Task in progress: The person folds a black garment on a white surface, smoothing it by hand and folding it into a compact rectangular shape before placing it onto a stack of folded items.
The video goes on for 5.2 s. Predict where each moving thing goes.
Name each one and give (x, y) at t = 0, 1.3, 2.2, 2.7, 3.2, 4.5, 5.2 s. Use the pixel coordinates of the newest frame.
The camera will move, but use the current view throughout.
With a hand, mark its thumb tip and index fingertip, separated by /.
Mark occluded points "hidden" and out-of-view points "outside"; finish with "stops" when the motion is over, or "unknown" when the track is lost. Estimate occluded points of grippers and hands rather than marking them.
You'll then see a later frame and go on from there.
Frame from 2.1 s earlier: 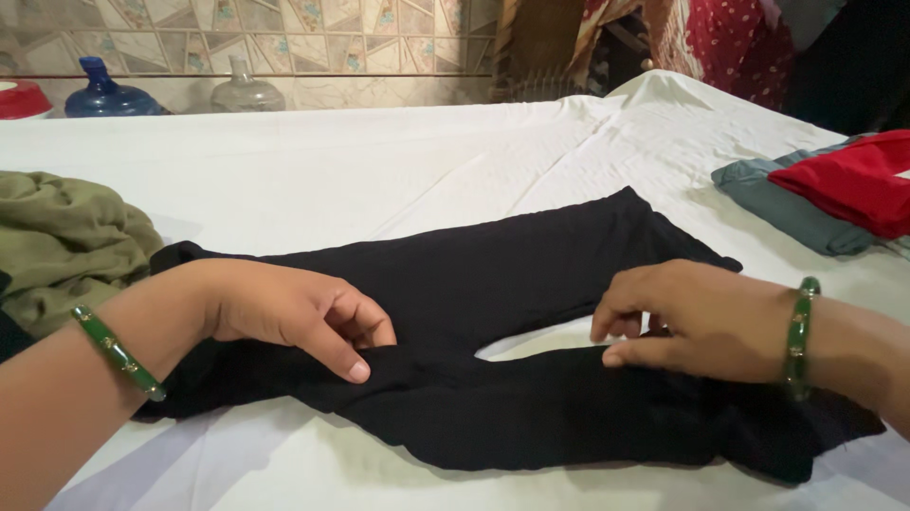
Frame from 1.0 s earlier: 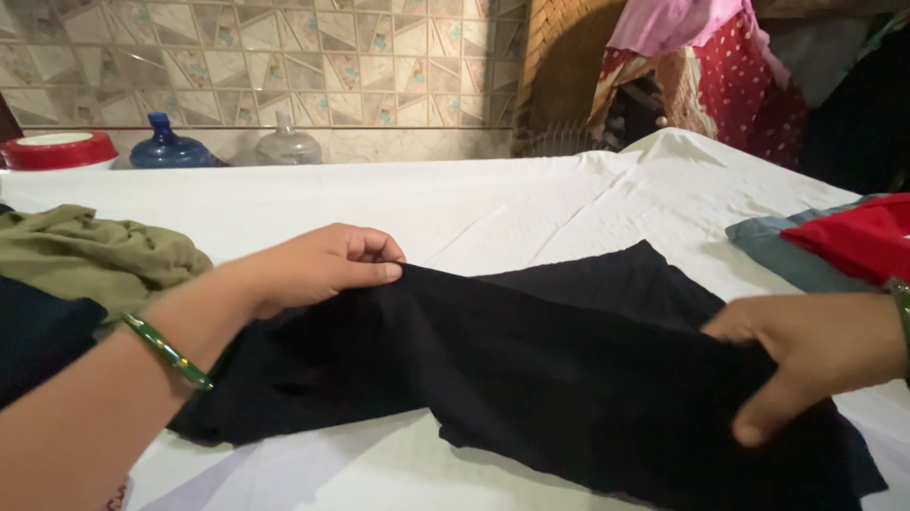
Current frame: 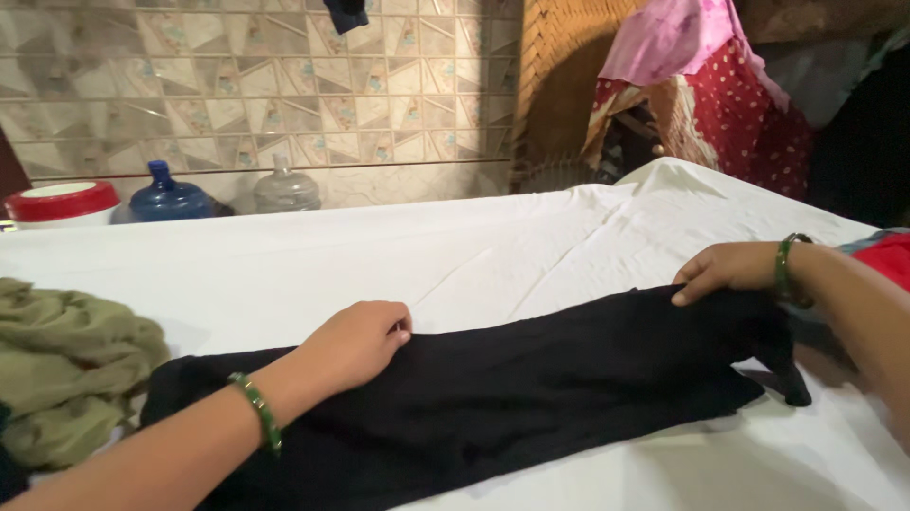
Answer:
black collared shirt with white label: (469, 397) (477, 410) (475, 415) (460, 419) (452, 422) (437, 422) (439, 425)
left hand: (406, 335)/(402, 335) (515, 457)/(486, 363) (519, 473)/(487, 361) stops
right hand: (679, 302)/(681, 304) (747, 294)/(737, 294) (716, 300)/(721, 283) (615, 277)/(622, 265) (587, 290)/(583, 289) (627, 346)/(626, 334) (634, 423)/(624, 398)

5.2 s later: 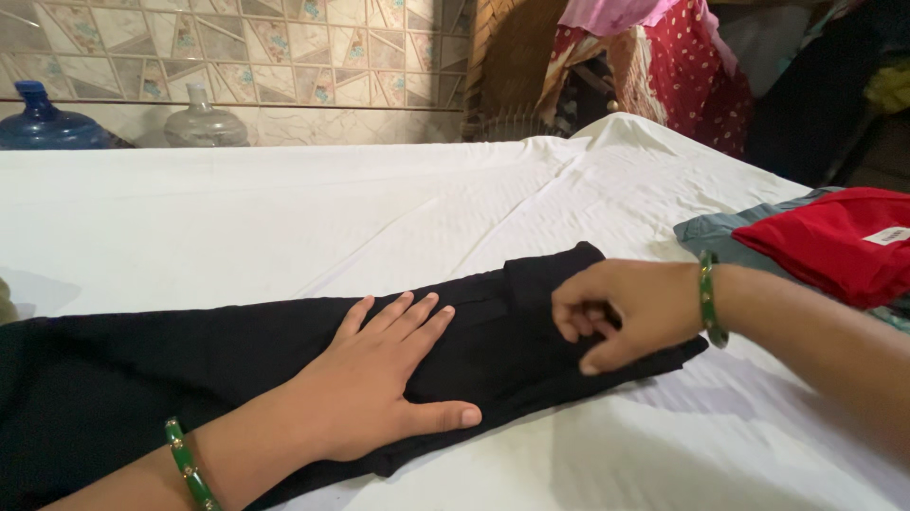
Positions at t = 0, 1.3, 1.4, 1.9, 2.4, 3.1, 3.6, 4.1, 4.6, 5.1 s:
black collared shirt with white label: (398, 369) (393, 388) (393, 388) (393, 388) (393, 388) (393, 388) (392, 377) (397, 381) (320, 418) (77, 477)
left hand: (471, 418)/(439, 314) (470, 421)/(440, 313) (470, 422)/(439, 312) (477, 425)/(429, 303) (337, 409)/(297, 301) (332, 447)/(334, 317) (347, 481)/(358, 360) (351, 480)/(364, 360) (346, 479)/(358, 360) (130, 204)/(216, 300)
right hand: (588, 365)/(578, 343) (508, 340)/(495, 266) (513, 331)/(501, 264) (531, 349)/(512, 283) (533, 343)/(514, 279) (578, 271)/(596, 249) (586, 305)/(633, 290) (587, 305)/(613, 292) (580, 272)/(595, 263) (344, 239)/(373, 201)

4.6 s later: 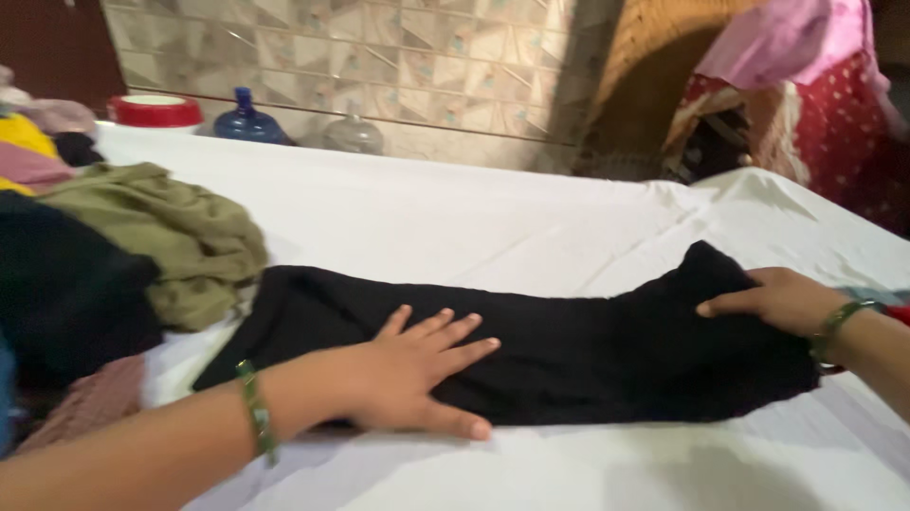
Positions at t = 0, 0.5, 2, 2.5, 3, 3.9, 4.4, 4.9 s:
black collared shirt with white label: (512, 355) (399, 343) (395, 335) (406, 352) (413, 351) stops
left hand: (478, 431)/(488, 343) (358, 186)/(387, 270) (329, 281)/(352, 276) (300, 273)/(290, 262) (329, 268)/(299, 277) (311, 275)/(298, 264) (457, 339)/(461, 279) (451, 358)/(453, 286)
right hand: (701, 313)/(717, 309) (490, 240)/(514, 213) (433, 343)/(434, 284) (434, 342)/(430, 276) (476, 283)/(475, 277) (520, 282)/(527, 275) (535, 323)/(527, 313) (543, 329)/(537, 321)

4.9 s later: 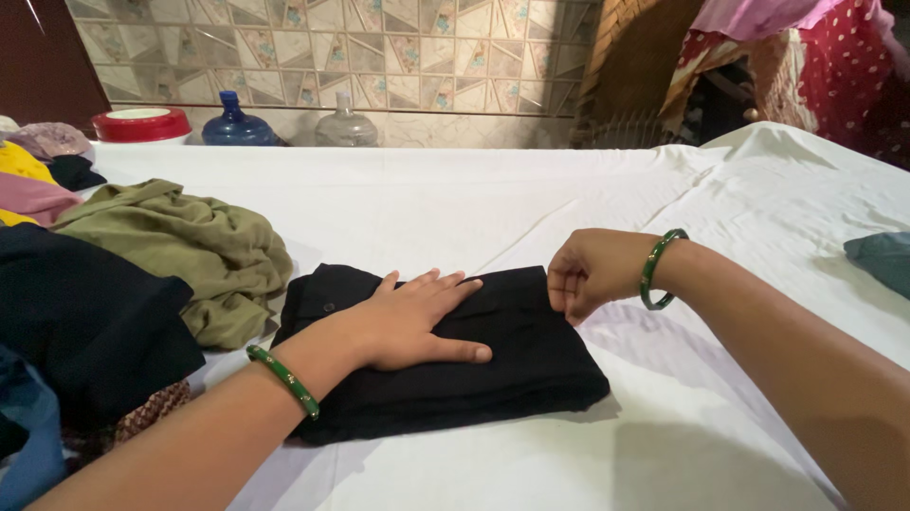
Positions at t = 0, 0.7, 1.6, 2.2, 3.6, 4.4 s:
black collared shirt with white label: (444, 355) (439, 357) (432, 355) (432, 355) (435, 349) (367, 328)
left hand: (483, 360)/(473, 282) (481, 360)/(471, 287) (477, 362)/(470, 287) (466, 364)/(462, 285) (399, 403)/(414, 285) (303, 186)/(334, 235)
right hand: (575, 319)/(567, 311) (568, 307)/(577, 299) (577, 294)/(585, 303) (458, 345)/(480, 274) (515, 287)/(550, 307) (377, 211)/(399, 222)

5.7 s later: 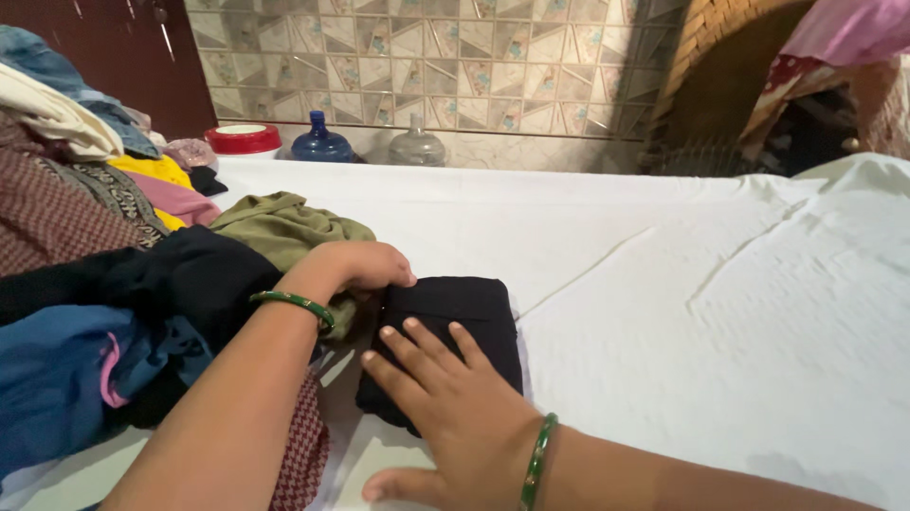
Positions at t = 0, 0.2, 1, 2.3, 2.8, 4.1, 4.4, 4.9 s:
black collared shirt with white label: (448, 341) (451, 340) (457, 355) (535, 271) (444, 309) (473, 323) stops
left hand: (411, 283)/(407, 291) (414, 289)/(412, 294) (423, 290)/(418, 299) (427, 244)/(428, 279) (424, 235)/(442, 278) (430, 272)/(436, 290) stops
right hand: (371, 492)/(375, 356) (387, 498)/(364, 384) (504, 295)/(522, 311) (551, 262)/(551, 208) (470, 378)/(452, 318) (525, 314)/(524, 290) (551, 331)/(531, 321) (525, 290)/(569, 313)

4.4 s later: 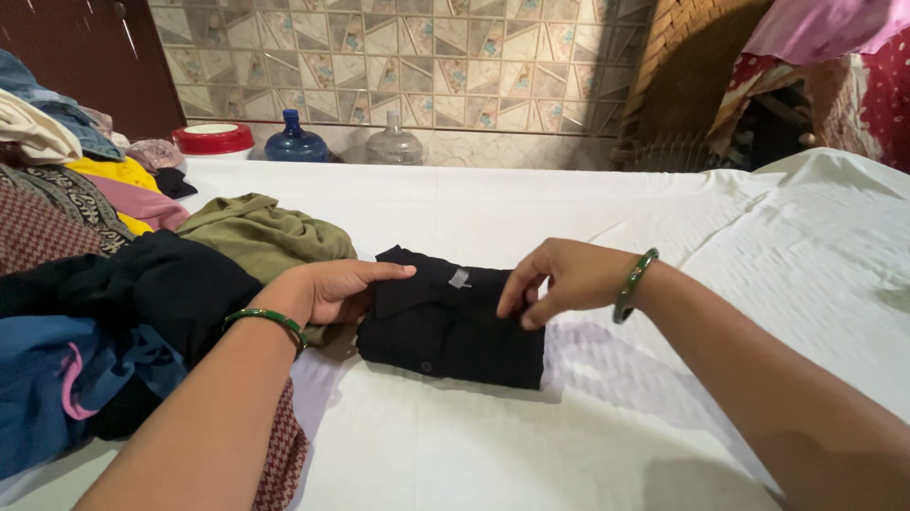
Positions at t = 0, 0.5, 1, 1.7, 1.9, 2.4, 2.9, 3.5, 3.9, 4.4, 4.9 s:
black collared shirt with white label: (452, 322) (453, 321) (457, 307) (588, 311) (738, 340) outside outside outside hidden hidden hidden
left hand: (411, 272)/(416, 289) (410, 269)/(417, 284) (410, 277)/(436, 261) (521, 250)/(538, 262) (644, 255)/(645, 273) (883, 251)/(847, 275) outside (813, 343)/(773, 350) (567, 429)/(547, 397) outside/(298, 450) outside/(292, 438)
right hand: (529, 327)/(510, 317) (503, 288)/(547, 308) (515, 314)/(496, 267) (650, 315)/(605, 282) (797, 322)/(741, 301) outside outside outside (716, 450)/(710, 363) (240, 356)/(233, 311) (145, 286)/(172, 243)

